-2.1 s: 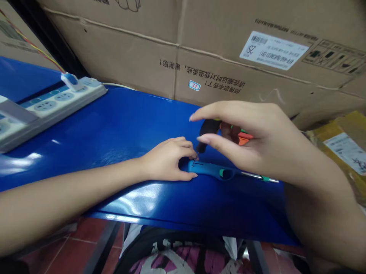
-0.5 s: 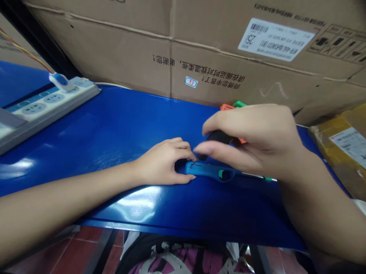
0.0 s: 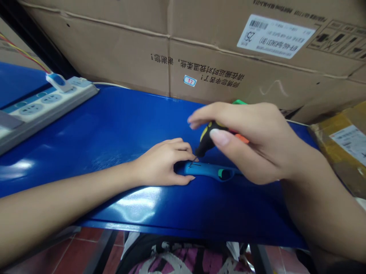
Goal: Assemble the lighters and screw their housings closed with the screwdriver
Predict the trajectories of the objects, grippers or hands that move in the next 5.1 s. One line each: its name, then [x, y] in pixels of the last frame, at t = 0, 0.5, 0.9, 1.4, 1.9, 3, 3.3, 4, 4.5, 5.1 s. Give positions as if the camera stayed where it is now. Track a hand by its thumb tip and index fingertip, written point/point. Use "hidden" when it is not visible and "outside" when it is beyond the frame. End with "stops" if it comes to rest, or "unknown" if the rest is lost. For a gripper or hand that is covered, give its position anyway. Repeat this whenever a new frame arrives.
black and yellow screwdriver: [206, 140] [205, 140] [204, 140] [206, 143] [205, 147] [204, 143] [202, 148] [209, 146] [210, 147] [212, 148]
right hand: [208, 137]/[192, 127] [207, 141]/[192, 131] [210, 136]/[189, 132] [203, 144]/[189, 139] [189, 153]/[189, 129] [209, 139]/[192, 132] [206, 143]/[190, 136] [206, 152]/[201, 141] [220, 151]/[193, 146] [203, 158]/[210, 145]

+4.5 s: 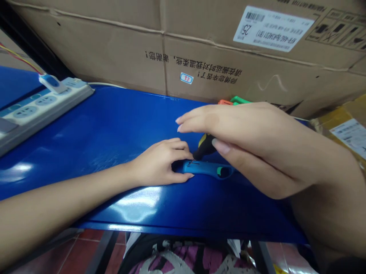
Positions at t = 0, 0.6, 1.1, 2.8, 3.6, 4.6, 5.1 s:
blue utility lighter: [212, 169] [210, 171] [210, 169] [210, 169] [210, 168] [209, 169] [196, 169]
right hand: [214, 149]/[188, 145] [197, 157]/[205, 143] [206, 153]/[196, 147] [203, 150]/[191, 143] [203, 148]/[196, 142] [207, 151]/[199, 147] [196, 153]/[198, 141]

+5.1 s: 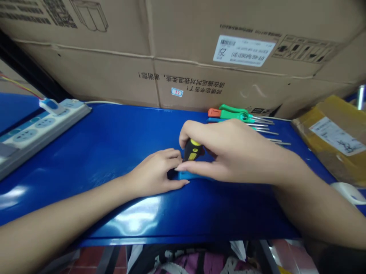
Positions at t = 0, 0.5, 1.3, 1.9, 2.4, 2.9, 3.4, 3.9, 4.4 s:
black and yellow screwdriver: [192, 153] [224, 138] [221, 146] stops
blue utility lighter: [192, 176] [197, 170] [196, 148] [195, 151] [191, 152] [190, 156] [190, 150] [196, 155] [241, 111]
left hand: [187, 181]/[185, 172] [180, 175]/[186, 167] [175, 158]/[180, 149] [176, 158]/[182, 151] [180, 157]/[181, 153] [182, 161]/[177, 164] [182, 154]/[183, 150] [189, 162]/[190, 157] [235, 115]/[225, 115]
right hand: [186, 162]/[187, 151] [225, 134]/[236, 135] [245, 130]/[240, 142] [227, 154]/[218, 147] [224, 156]/[220, 155] [218, 159]/[219, 163] [215, 157]/[214, 157] [220, 149]/[219, 149] [270, 124]/[266, 123]

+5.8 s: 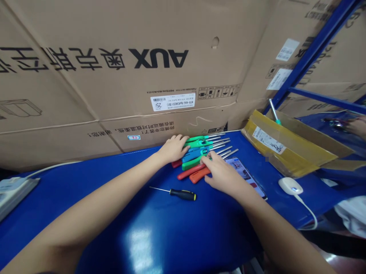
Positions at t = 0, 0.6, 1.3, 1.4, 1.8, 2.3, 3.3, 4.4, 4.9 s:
black and yellow screwdriver: [177, 193] [177, 193] [177, 193] [177, 193] [177, 193] [176, 194] [231, 208] [168, 193] [156, 208]
red utility lighter: [192, 170] [193, 169] [183, 173] [183, 171] [167, 178] [159, 192] [144, 261] [183, 201] [177, 205]
orange utility lighter: [201, 174] [197, 175] [195, 181] [196, 180] [204, 168] [186, 206] [214, 210] hidden [162, 220]
left hand: [189, 146]/[189, 138] [190, 175]/[189, 172] [176, 181]/[179, 172] [176, 179]/[177, 172] [159, 187]/[161, 176] [148, 207]/[152, 193] outside [168, 222]/[169, 211] [168, 222]/[169, 209]
right hand: [208, 175]/[203, 167] [202, 174]/[200, 170] [207, 177]/[204, 178] [207, 175]/[204, 177] [185, 204]/[187, 191] [180, 200]/[178, 194] [200, 197]/[216, 205] [154, 190]/[167, 190] [134, 221]/[134, 202]

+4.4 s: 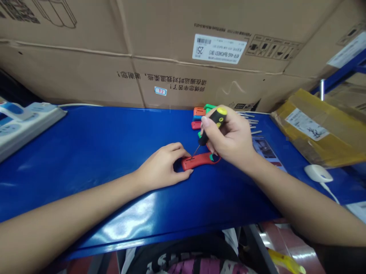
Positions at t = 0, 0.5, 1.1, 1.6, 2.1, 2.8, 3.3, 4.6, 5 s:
black and yellow screwdriver: [206, 132] [194, 141] [197, 145] [196, 140] [198, 140] [196, 138] [200, 141] [200, 139] [197, 142]
red utility lighter: [203, 159] [194, 163] [201, 160] stops
right hand: [201, 118]/[209, 127] [174, 144]/[176, 126] [191, 126]/[194, 133] [192, 131]/[189, 125] [187, 131]/[196, 129] [190, 135]/[187, 125] [188, 139]/[195, 135] [188, 135]/[196, 131] [193, 130]/[190, 125]

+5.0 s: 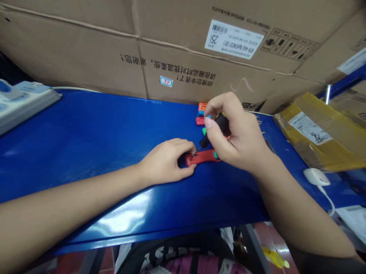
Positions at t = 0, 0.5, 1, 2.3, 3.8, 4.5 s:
black and yellow screwdriver: [208, 137] [211, 132] [209, 134] [211, 134] [210, 135] [217, 158]
right hand: [207, 123]/[203, 118] [200, 131]/[206, 122] [207, 127]/[202, 116] [210, 129]/[203, 117] [208, 134]/[201, 109] [211, 132]/[214, 135]

